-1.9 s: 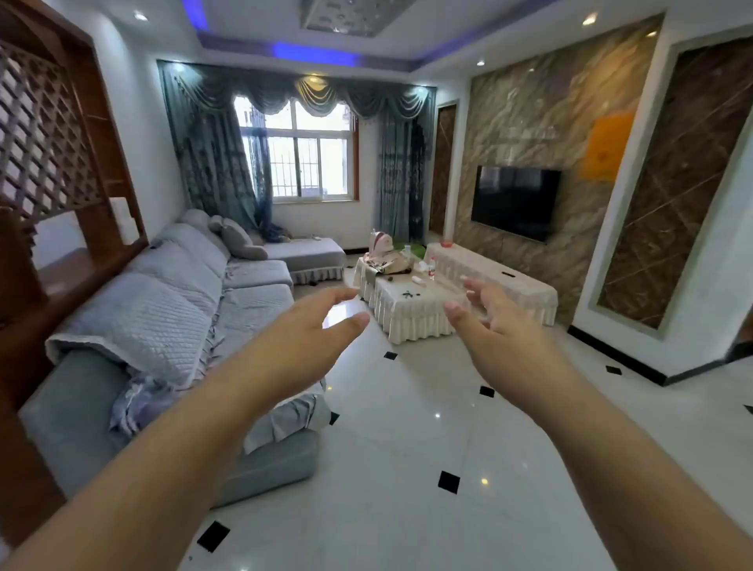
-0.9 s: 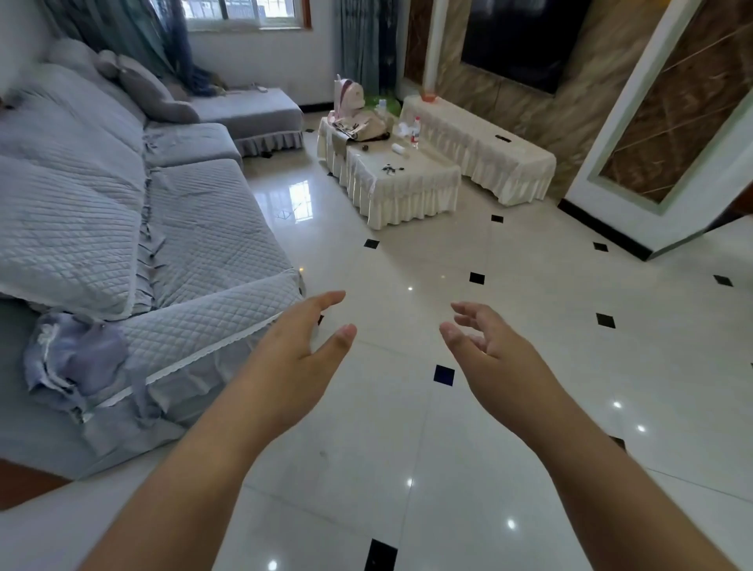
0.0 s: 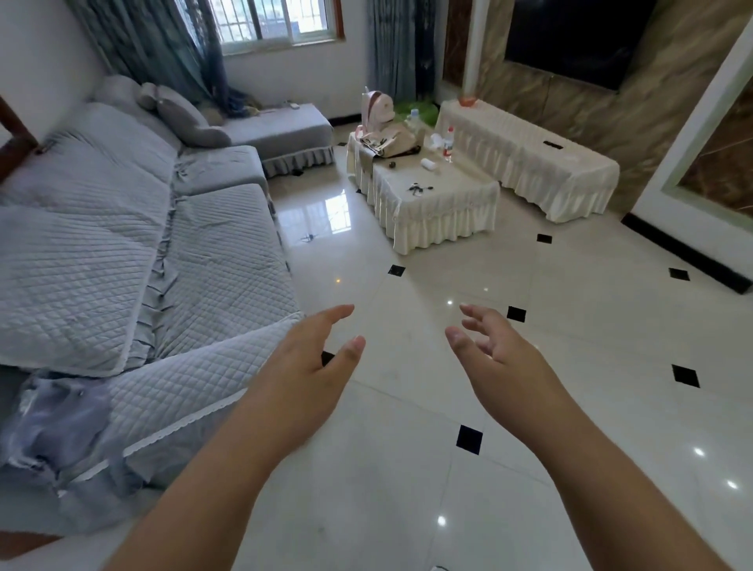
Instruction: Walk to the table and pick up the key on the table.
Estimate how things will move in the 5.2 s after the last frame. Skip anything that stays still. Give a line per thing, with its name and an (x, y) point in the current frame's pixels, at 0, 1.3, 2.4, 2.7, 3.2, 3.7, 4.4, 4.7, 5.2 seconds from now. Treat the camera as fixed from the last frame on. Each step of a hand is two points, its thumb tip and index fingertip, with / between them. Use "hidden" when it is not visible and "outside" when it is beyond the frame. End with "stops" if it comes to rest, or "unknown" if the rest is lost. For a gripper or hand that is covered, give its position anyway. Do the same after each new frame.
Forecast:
left hand: (359, 339)/(356, 302) (348, 176)/(346, 165) (410, 115)/(404, 115) (407, 112)/(402, 110) (399, 91)/(398, 89) (412, 86)/(409, 86) (419, 101)/(414, 101) (414, 105)/(410, 105) (418, 111)/(413, 111)
right hand: (455, 327)/(461, 300) (400, 168)/(410, 163) (447, 113)/(450, 113) (440, 108)/(444, 108) (432, 90)/(437, 92) (444, 83)/(447, 87) (440, 97)/(440, 101) (435, 102)/(437, 105) (434, 114)/(435, 118)

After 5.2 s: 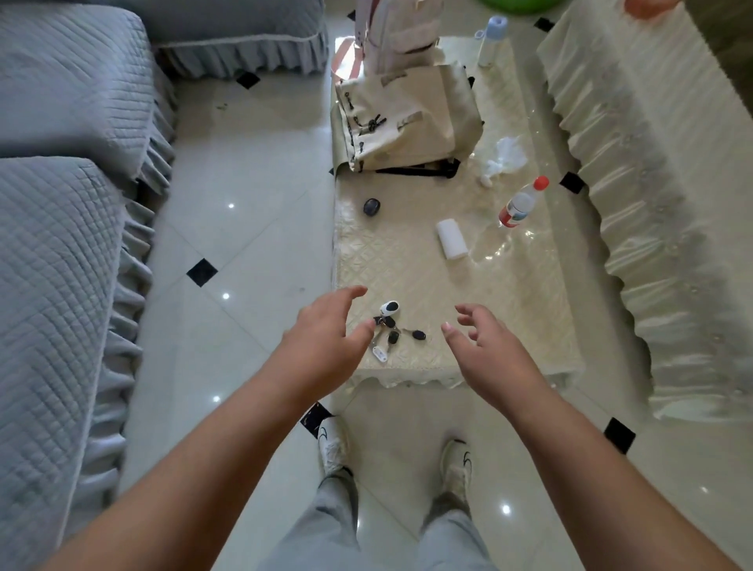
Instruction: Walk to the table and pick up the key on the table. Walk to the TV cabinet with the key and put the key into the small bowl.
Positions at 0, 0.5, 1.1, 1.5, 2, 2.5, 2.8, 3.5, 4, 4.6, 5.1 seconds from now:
silver key with white tag: (378, 350) (378, 350) (378, 350) (380, 336) (385, 328) (391, 318) (382, 307) (379, 309) (390, 297) (431, 246) (682, 140)
single black-headed key: (416, 334) (416, 334) (416, 334) (416, 334) (416, 334) (416, 334) (416, 334) (418, 337) (412, 314) (452, 230) outside
left hand: (372, 314)/(365, 281) (394, 330)/(385, 309) (387, 357)/(386, 338) (383, 359)/(376, 349) (379, 343)/(382, 337) (394, 319)/(394, 316) (383, 306)/(383, 302) (380, 304)/(377, 299) (391, 292)/(389, 285) (437, 217)/(432, 207) outside
right hand: (446, 321)/(455, 301) (438, 328)/(443, 312) (416, 338)/(420, 324) (410, 332)/(414, 319) (403, 335)/(401, 320) (392, 323)/(390, 318) (407, 335)/(408, 327) (421, 340)/(425, 334) (413, 314)/(414, 311) (466, 242)/(473, 237) outside

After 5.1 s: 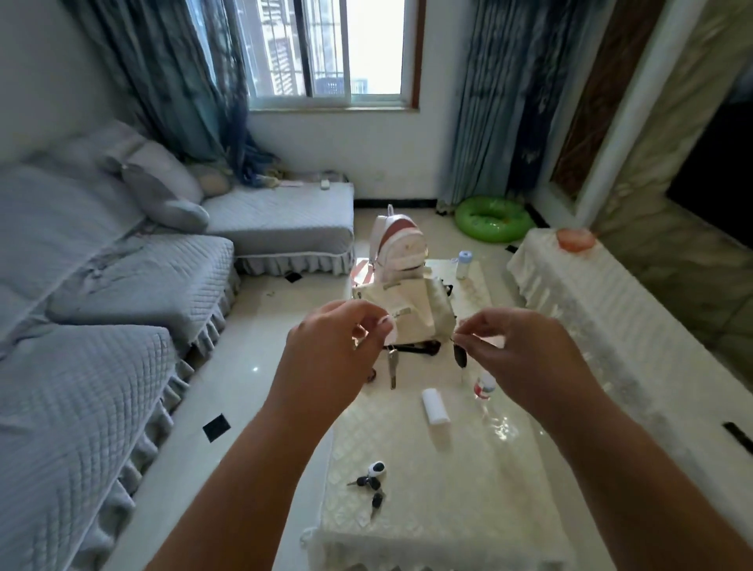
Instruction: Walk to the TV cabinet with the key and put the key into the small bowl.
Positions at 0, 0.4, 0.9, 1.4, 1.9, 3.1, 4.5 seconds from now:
silver key with white tag: (392, 351) (380, 337) (328, 338) (479, 465) outside outside outside
single black-headed key: (460, 354) (463, 319) (415, 364) outside hidden hidden outside
left hand: (391, 319)/(389, 318) (378, 303)/(376, 300) (335, 311)/(337, 306) (498, 437)/(502, 431) outside outside outside
right hand: (453, 338)/(458, 337) (465, 300)/(469, 298) (428, 348)/(431, 350) outside unknown

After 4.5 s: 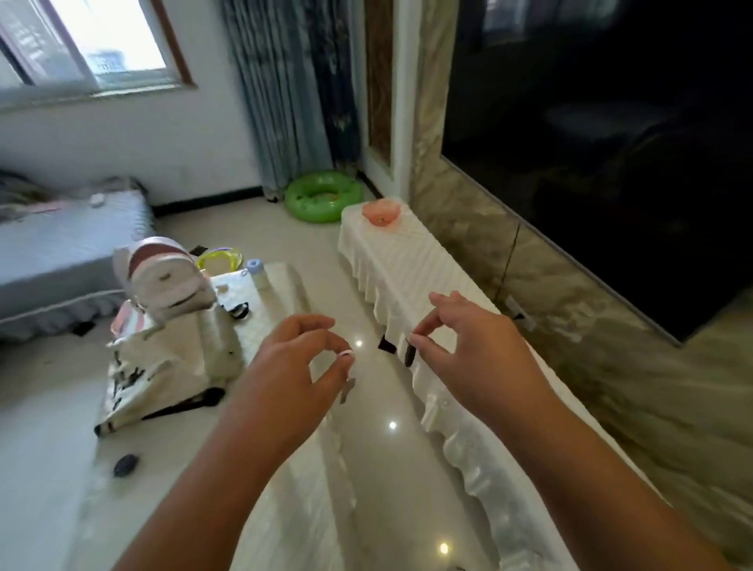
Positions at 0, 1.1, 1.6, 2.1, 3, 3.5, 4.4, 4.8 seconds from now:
silver key with white tag: (347, 378) (357, 207) (306, 181) (306, 129) (293, 95) (283, 87) (316, 64) (347, 79)
single black-headed key: (411, 354) (394, 213) (340, 183) (326, 138) (322, 109) (306, 105) (347, 97) (362, 94)
left hand: (350, 356)/(350, 355) (357, 206)/(358, 205) (304, 176)/(303, 175) (301, 128)/(301, 127) (292, 94)/(292, 95) (283, 87)/(282, 86) (317, 63)/(316, 65) (348, 75)/(347, 74)
right hand: (405, 339)/(413, 343) (388, 190)/(392, 191) (334, 161)/(337, 161) (323, 120)/(325, 120) (317, 91)/(317, 89) (300, 87)/(301, 86) (333, 69)/(334, 68) (360, 80)/(361, 78)

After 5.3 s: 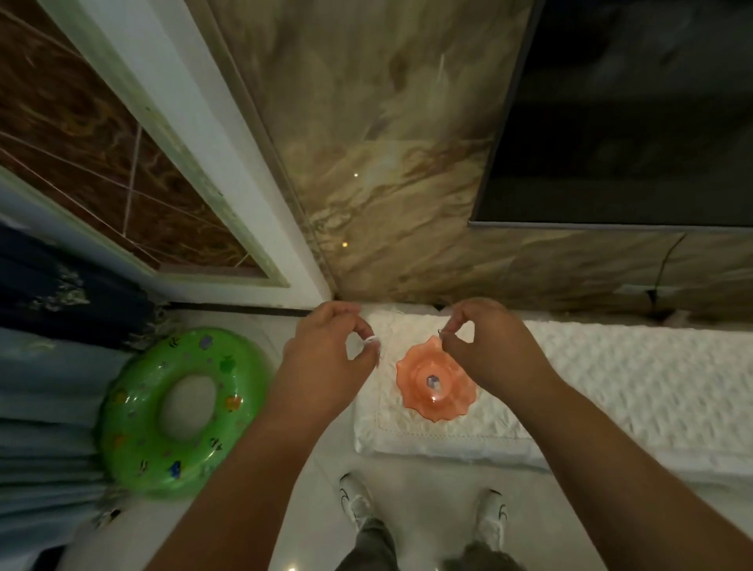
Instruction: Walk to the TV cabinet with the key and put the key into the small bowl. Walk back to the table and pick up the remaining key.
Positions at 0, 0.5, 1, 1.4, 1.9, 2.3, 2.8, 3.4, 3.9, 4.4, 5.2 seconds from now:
silver key with white tag: (372, 341) (425, 353) (431, 370) (426, 383) (437, 383) (445, 383) (445, 383) (445, 383) (445, 383) hidden hidden
single black-headed key: (444, 339) (460, 370) (450, 388) (455, 402) (444, 391) (444, 391) (444, 391) (444, 391) (444, 391) hidden hidden
left hand: (379, 342)/(372, 342) (429, 352)/(426, 352) (430, 368)/(427, 365) (428, 381)/(426, 380) (425, 396)/(425, 394) (443, 376)/(426, 362) (496, 339)/(479, 324) outside unknown
right hand: (441, 334)/(448, 336) (460, 367)/(464, 369) (451, 386)/(452, 385) (459, 404)/(458, 407) (453, 394)/(454, 372) (452, 377)/(457, 363) (514, 342)/(520, 323) outside unknown

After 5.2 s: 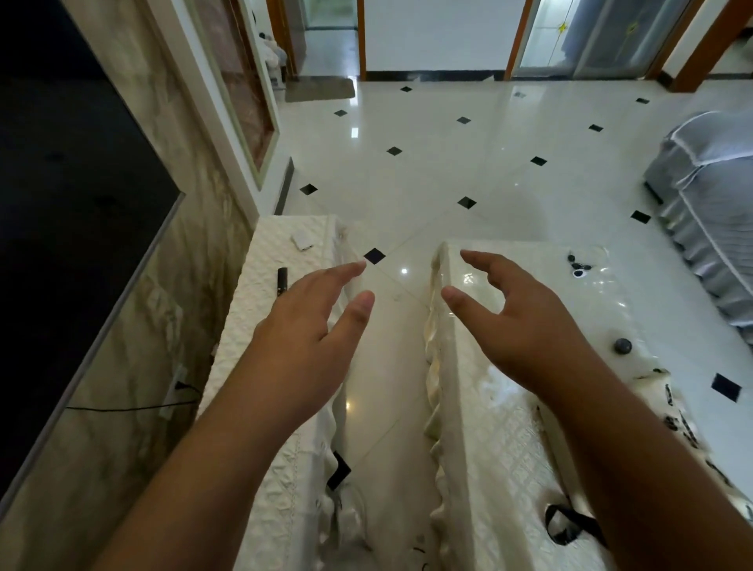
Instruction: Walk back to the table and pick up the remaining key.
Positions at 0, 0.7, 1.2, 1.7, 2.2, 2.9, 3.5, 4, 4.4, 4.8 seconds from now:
left hand: (369, 290)/(368, 255) (339, 142)/(343, 132) (379, 77)/(378, 71) (390, 52)/(389, 51) (377, 28)/(379, 29) (407, 7)/(409, 8) outside outside outside outside
right hand: (450, 285)/(467, 243) (378, 161)/(398, 142) (411, 93)/(425, 83) (417, 59)/(428, 55) (399, 36)/(411, 34) (428, 19)/(439, 20) outside outside (550, 6)/(567, 12) (595, 9)/(611, 19)

